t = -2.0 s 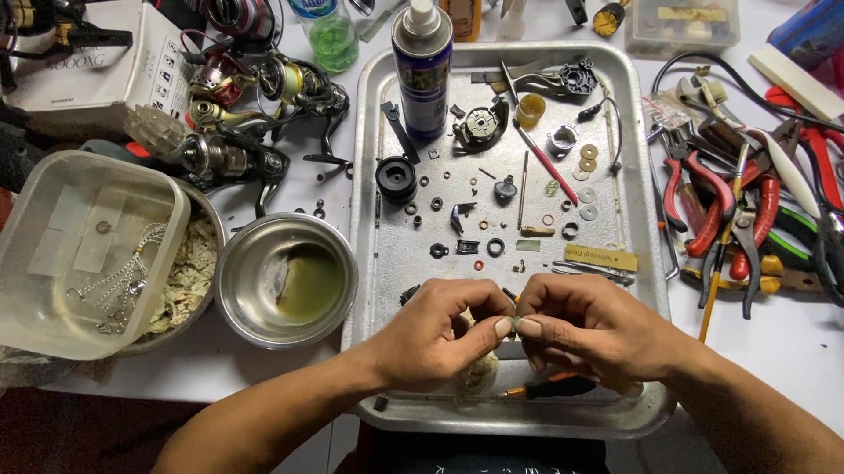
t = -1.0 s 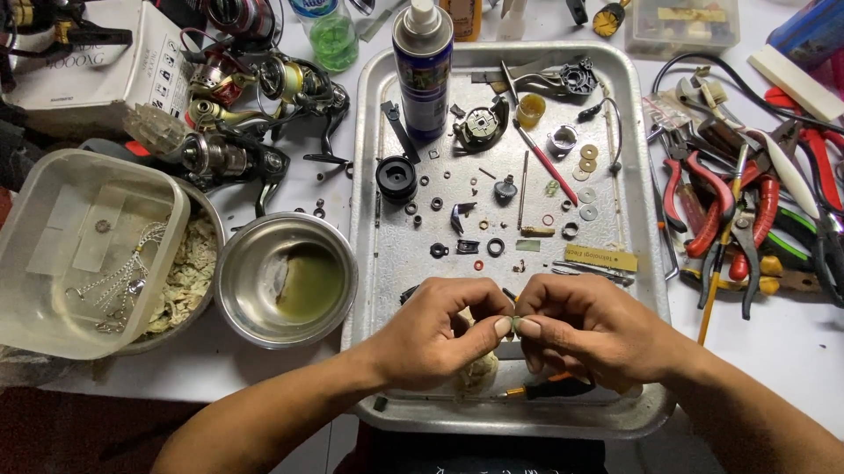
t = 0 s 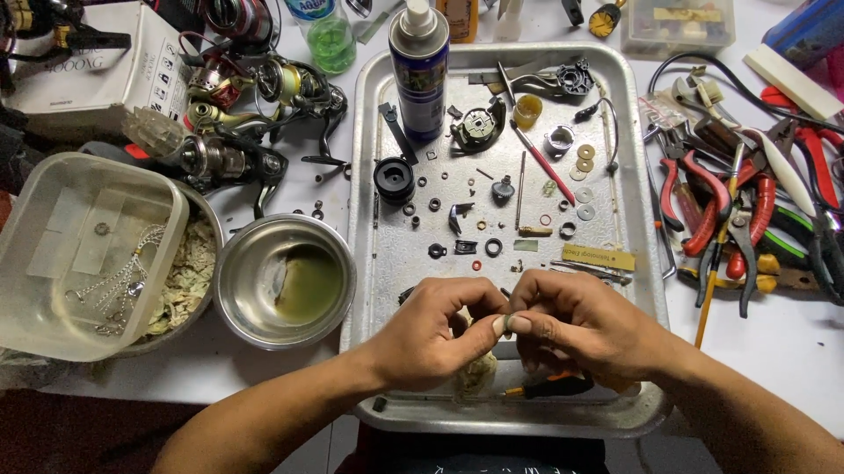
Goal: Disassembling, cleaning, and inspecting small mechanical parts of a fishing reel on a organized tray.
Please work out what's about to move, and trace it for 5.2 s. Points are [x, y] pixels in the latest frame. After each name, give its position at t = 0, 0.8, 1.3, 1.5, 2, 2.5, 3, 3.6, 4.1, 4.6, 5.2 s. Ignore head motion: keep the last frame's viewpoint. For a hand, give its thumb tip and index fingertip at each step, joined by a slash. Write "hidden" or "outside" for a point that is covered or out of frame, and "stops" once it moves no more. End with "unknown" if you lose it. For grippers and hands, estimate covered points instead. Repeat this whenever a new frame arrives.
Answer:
small metal ring bushing: [506, 324] [505, 324] [508, 322] [509, 321] [512, 318] [501, 288] [501, 288] [501, 288] [494, 291] [498, 298] [505, 313]
left hand: [509, 323]/[507, 331] [505, 326]/[508, 334] [506, 324]/[507, 331] [508, 323]/[507, 331] [505, 321]/[507, 325] [503, 316]/[499, 324] [484, 290]/[479, 291] [479, 284]/[474, 283] [479, 284]/[473, 274] [484, 288]/[477, 275] [506, 321]/[510, 309]
right hand: [512, 321]/[522, 328] [512, 321]/[524, 336] [517, 321]/[524, 338] [521, 323]/[527, 339] [525, 319]/[522, 321] [543, 339]/[526, 318] [539, 288]/[544, 277] [533, 290]/[528, 272] [515, 297]/[520, 282] [506, 308]/[503, 285] [525, 309]/[523, 306]

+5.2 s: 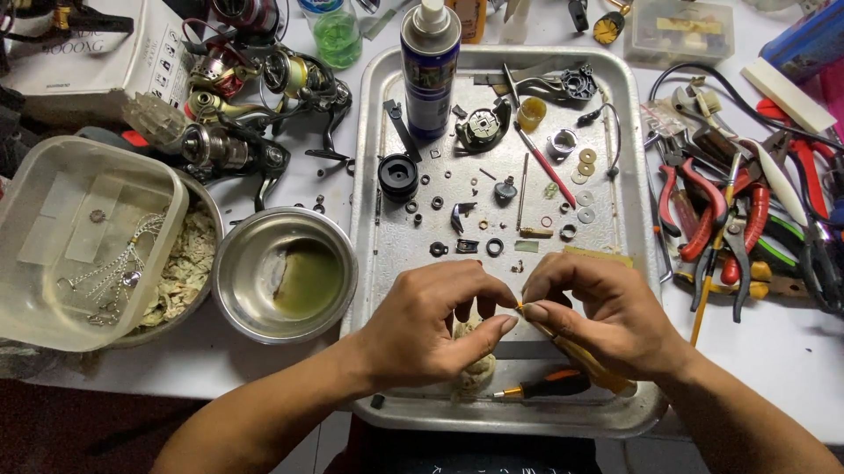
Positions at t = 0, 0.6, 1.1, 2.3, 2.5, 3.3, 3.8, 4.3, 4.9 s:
small metal ring bushing: [520, 307] [526, 349] [513, 312] hidden hidden hidden hidden hidden hidden
crumpled beige rag: [472, 366] [472, 366] [472, 366] [504, 314] [503, 310] [500, 311] [494, 314] [502, 320] [508, 317]
left hand: [511, 319]/[515, 306] [510, 359]/[514, 350] [493, 321]/[495, 310] [495, 311]/[503, 302] [494, 304]/[503, 292] [488, 330]/[474, 324] [510, 316]/[502, 299] [507, 307]/[502, 308] [501, 319]/[513, 298]
right hand: [529, 307]/[527, 304] [541, 338]/[540, 353] [513, 333]/[510, 326] [513, 320]/[505, 286] [510, 313]/[506, 291] [511, 320]/[512, 307] [523, 308]/[504, 303] [525, 300]/[499, 293] [521, 304]/[506, 301]

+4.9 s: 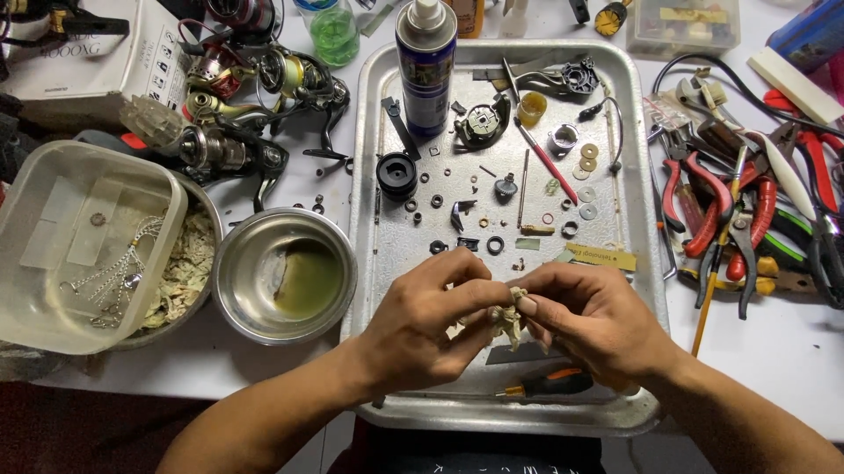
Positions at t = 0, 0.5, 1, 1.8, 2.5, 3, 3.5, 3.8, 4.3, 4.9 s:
small metal ring bushing: hidden hidden hidden [466, 266] [405, 209] [422, 217] [494, 287] hidden hidden hidden
crumpled beige rag: [508, 317] [506, 327] [498, 335] [462, 368] stops
grey drive gear with shaft: [505, 187] [505, 187] [505, 187] [505, 187] [501, 186] [500, 179] [505, 285] [505, 279] [511, 292] [506, 300]
left hand: [499, 320]/[510, 298] [495, 315]/[499, 313] [495, 320]/[491, 309] [459, 276]/[463, 254] [395, 213]/[386, 190] [416, 228]/[406, 201] [491, 300]/[489, 278] [496, 302]/[497, 277] [506, 309]/[507, 282] [515, 330]/[503, 272]
right hand: [520, 305]/[505, 301] [512, 317]/[511, 331] [514, 324]/[505, 326] [482, 351]/[481, 328] [515, 182]/[502, 173] [520, 177]/[517, 171] [522, 279]/[511, 287] [525, 274]/[509, 281] [521, 283]/[508, 292] [522, 291]/[504, 305]

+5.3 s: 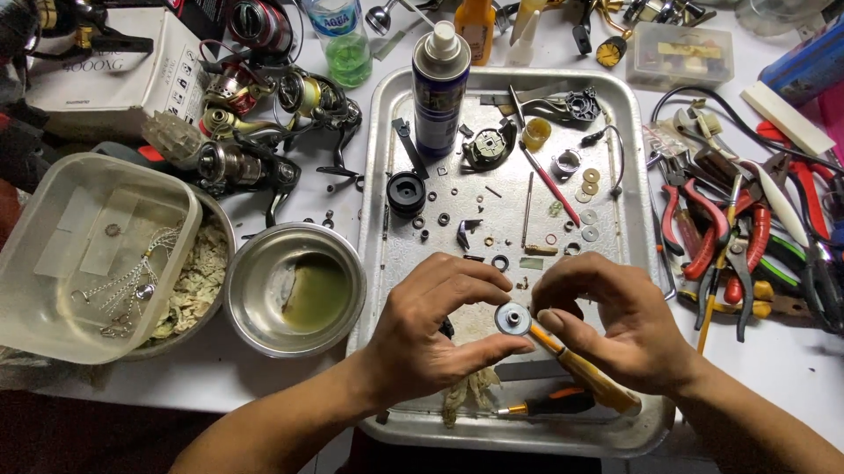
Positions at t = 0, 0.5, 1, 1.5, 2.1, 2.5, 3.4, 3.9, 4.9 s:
grey drive gear with shaft: [513, 319] [519, 321] [516, 317] [520, 316] [519, 317] [514, 317] [490, 274] [496, 262] [505, 164]
left hand: [529, 349]/[505, 305] [526, 338]/[514, 313] [526, 341]/[507, 308] [528, 341]/[511, 307] [528, 343]/[512, 305] [528, 345]/[511, 303] [514, 307]/[494, 266] [512, 300]/[495, 256] [515, 322]/[497, 319]
right hand: [544, 319]/[536, 296] [517, 335]/[535, 328] [528, 330]/[531, 312] [525, 323]/[531, 308] [526, 327]/[536, 311] [522, 329]/[533, 313] [542, 187]/[533, 181] [519, 248]/[518, 242] [514, 170]/[529, 169]

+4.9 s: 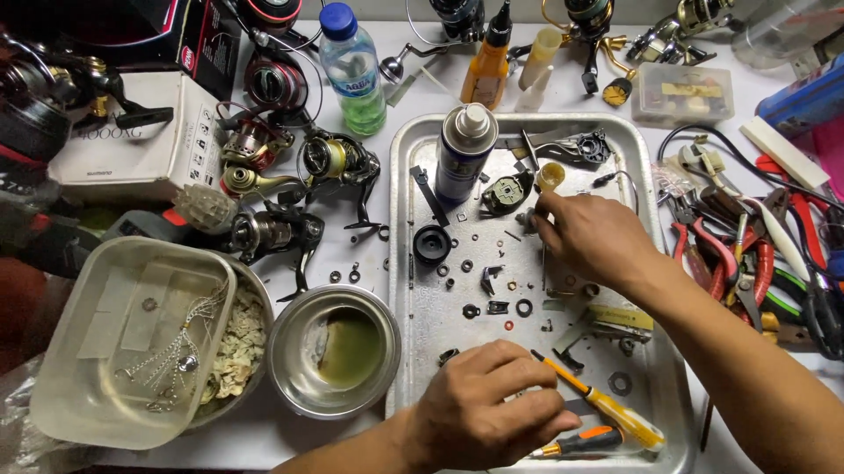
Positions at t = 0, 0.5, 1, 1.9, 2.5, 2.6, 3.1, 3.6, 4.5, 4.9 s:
left hand: [577, 420]/[551, 405] [562, 401]/[561, 392] [543, 366]/[553, 359] [559, 332]/[571, 324] [534, 315]/[553, 308] [532, 317]/[547, 307] [540, 319]/[533, 314] [504, 313]/[532, 307] [518, 300]/[525, 294] [533, 311]/[528, 301]
right hand: [535, 221]/[548, 217] [610, 234]/[616, 227] [660, 138]/[671, 142] [618, 275]/[623, 269] [625, 268]/[628, 257] [629, 270]/[631, 250] [575, 322]/[581, 308] [572, 323]/[570, 303] [577, 300]/[582, 292] [579, 306]/[583, 299]

